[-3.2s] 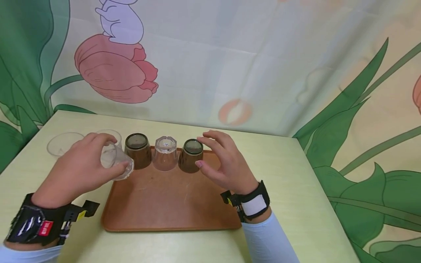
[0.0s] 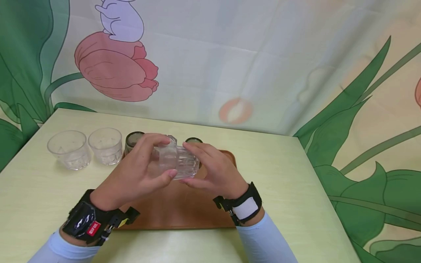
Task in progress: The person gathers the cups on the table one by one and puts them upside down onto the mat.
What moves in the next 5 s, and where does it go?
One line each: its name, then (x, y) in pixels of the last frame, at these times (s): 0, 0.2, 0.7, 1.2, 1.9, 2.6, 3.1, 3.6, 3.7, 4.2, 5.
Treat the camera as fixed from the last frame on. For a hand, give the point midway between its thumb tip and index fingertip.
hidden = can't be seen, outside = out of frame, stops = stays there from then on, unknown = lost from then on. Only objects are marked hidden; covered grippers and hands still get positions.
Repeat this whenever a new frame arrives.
left hand: (172, 155) (171, 154) (169, 154) (159, 155) (131, 156) (131, 166) (130, 170) (130, 170) (130, 170) (130, 172) (129, 173)

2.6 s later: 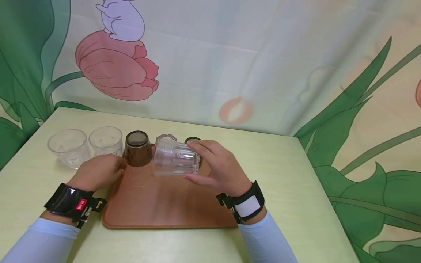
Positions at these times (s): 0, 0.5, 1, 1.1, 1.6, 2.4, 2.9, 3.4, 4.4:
clear faceted glass: (176, 158) (177, 159) (178, 159) (178, 159) (179, 162) (183, 165) (189, 172) (190, 177) (189, 179)
right hand: (185, 158) (185, 158) (186, 158) (186, 159) (185, 160) (184, 162) (187, 163) (186, 167) (182, 168)

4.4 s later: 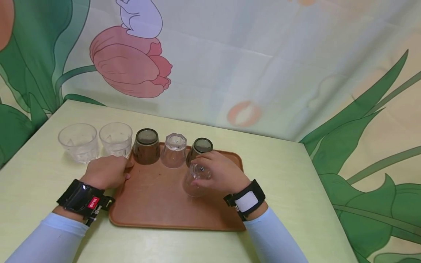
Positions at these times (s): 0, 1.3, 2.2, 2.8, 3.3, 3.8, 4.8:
left hand: (136, 170) (136, 169) (145, 160) (172, 147) (181, 146) (180, 147) (167, 139)
right hand: (190, 168) (198, 151) (203, 150) (205, 147) (205, 149) (203, 150) (200, 152)

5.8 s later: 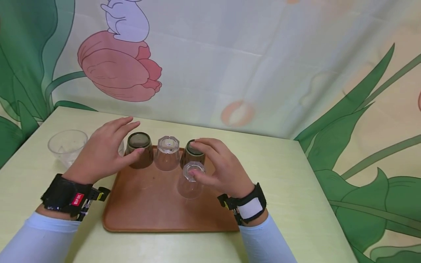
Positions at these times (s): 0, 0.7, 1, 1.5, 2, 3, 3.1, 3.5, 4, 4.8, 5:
clear faceted glass: (111, 145) (111, 145) (111, 145) (111, 145) (111, 145) (111, 146) (111, 146) (109, 142) (108, 139) (112, 139) (118, 141)
left hand: (144, 137) (134, 136) (131, 137) (130, 138) (129, 140) (129, 141) (128, 141) (126, 137) (123, 131) (123, 130) (126, 130)

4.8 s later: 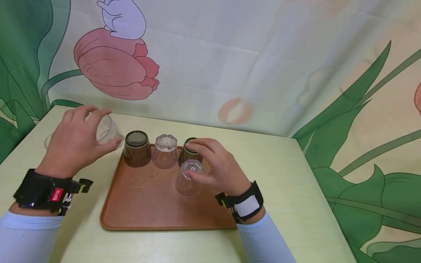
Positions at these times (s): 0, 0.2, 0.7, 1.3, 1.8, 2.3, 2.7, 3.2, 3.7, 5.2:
clear faceted glass: (107, 131) (112, 132) (122, 135) (143, 145) (153, 148) (161, 150) (169, 153) (172, 155) (169, 155) (172, 153)
left hand: (120, 128) (124, 128) (130, 131) (147, 140) (156, 142) (161, 143) (168, 146) (169, 146) (166, 148) (132, 152)

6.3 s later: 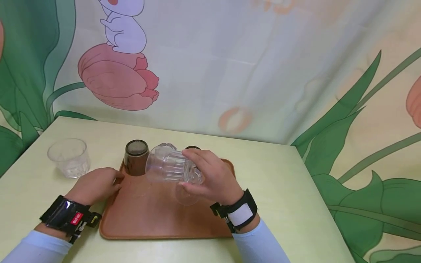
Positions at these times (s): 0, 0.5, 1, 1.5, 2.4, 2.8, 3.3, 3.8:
clear faceted glass: (170, 165) (169, 167) (166, 171) (160, 175) (159, 184) stops
right hand: (181, 164) (179, 166) (173, 167) (163, 165) (158, 172) (157, 174) (156, 173) (162, 166)

